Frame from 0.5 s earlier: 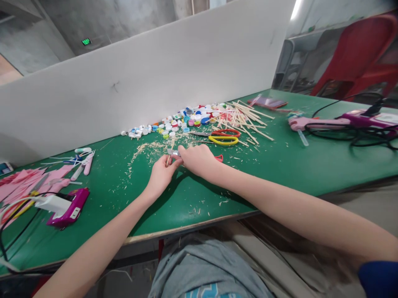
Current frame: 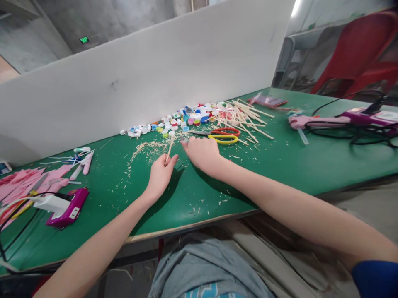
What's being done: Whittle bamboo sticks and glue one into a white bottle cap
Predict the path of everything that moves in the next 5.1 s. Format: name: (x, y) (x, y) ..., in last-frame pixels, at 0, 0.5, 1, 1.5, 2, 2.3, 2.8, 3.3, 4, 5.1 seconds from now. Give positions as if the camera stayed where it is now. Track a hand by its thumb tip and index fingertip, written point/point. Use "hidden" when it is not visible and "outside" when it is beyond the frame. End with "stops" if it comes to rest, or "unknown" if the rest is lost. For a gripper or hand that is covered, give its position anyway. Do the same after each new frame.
red utility knife: (187, 144) (183, 137) (176, 150) (176, 151) (177, 151) (177, 150) (180, 140) (175, 151) stops
right hand: (183, 148)/(194, 147) (179, 140)/(192, 141) (172, 153)/(183, 150) (176, 156)/(183, 150) (179, 158)/(186, 151) (178, 155)/(187, 149) (175, 144)/(187, 140) (175, 157)/(181, 149) (177, 157)/(184, 151) (177, 155)/(184, 148)

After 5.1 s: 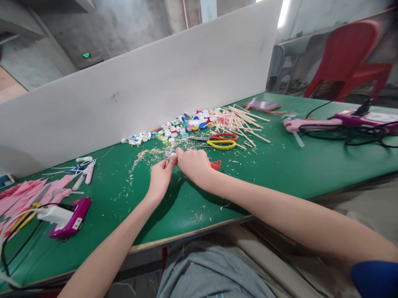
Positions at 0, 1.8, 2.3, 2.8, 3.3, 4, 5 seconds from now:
red utility knife: (176, 155) (179, 148) (176, 156) (175, 158) (175, 157) (182, 148) (175, 159)
right hand: (178, 161)/(184, 155) (175, 153)/(185, 149) (171, 160)/(181, 155) (175, 163)/(181, 155) (176, 163)/(183, 155) (180, 155)/(190, 151) (176, 166)/(181, 158)

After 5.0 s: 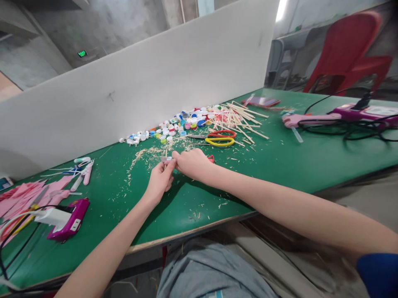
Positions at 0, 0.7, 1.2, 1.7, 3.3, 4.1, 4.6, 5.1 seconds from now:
left hand: (176, 158)/(171, 167) (172, 157)/(168, 171) (173, 154)/(169, 168) (176, 160)/(163, 174) unknown

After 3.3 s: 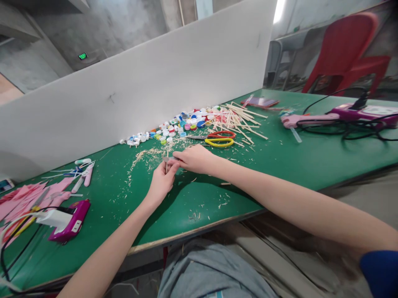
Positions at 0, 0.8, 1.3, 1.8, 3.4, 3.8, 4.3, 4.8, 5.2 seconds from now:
short bamboo stick: hidden (165, 163) hidden hidden (165, 164) (165, 164) (162, 161) (160, 156) (163, 156)
red utility knife: (173, 159) (173, 155) (173, 155) (175, 156) (175, 158) (174, 157) (183, 144) (185, 141) (173, 151)
right hand: (175, 164)/(181, 157) (173, 161)/(182, 154) (174, 161)/(182, 154) (178, 159)/(186, 154) (176, 163)/(182, 155) (176, 162)/(183, 155) (183, 150)/(193, 147) (181, 145)/(193, 144) (170, 157)/(181, 152)

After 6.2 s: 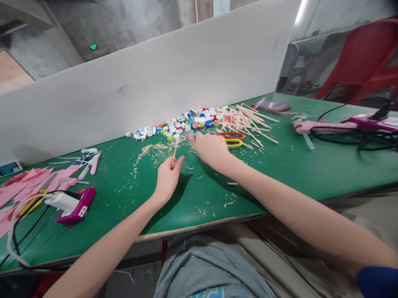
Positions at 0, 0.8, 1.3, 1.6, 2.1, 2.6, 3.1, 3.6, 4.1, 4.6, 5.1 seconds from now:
red utility knife: (193, 136) (182, 151) (182, 153) (182, 153) (182, 149) (193, 138) (183, 150) (181, 153) (180, 151) (204, 125) (185, 144)
left hand: (182, 156)/(170, 169) (180, 153)/(179, 161) (182, 155)/(180, 162) unknown
right hand: (188, 143)/(200, 142) (180, 157)/(189, 152) (182, 159)/(189, 152) (182, 159)/(190, 153) (184, 152)/(195, 149) (189, 142)/(201, 142) (178, 154)/(188, 152) (181, 158)/(188, 152) (180, 157)/(189, 151) (199, 127)/(212, 133) (181, 149)/(192, 147)

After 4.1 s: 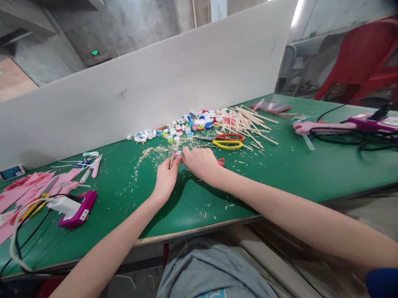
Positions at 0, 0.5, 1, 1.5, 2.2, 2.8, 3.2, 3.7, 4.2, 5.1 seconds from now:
red utility knife: (180, 153) (204, 127) (185, 146) (184, 153) (202, 139) (185, 150) (182, 156) (181, 156) (185, 147) (184, 148)
left hand: (180, 155)/(172, 168) (185, 160)/(174, 172) (181, 155)/(178, 165) (186, 158)/(178, 167) (183, 159)/(171, 171) (179, 154)/(179, 165) (183, 154)/(179, 164) (186, 157)/(180, 165) (183, 155)/(175, 169) (182, 155)/(175, 169)
right hand: (180, 159)/(189, 153) (199, 129)/(212, 134) (181, 151)/(192, 148) (181, 158)/(191, 153) (196, 143)/(210, 145) (180, 154)/(192, 151) (181, 160)/(189, 155) (182, 161)/(189, 155) (182, 151)/(193, 148) (181, 152)/(192, 149)

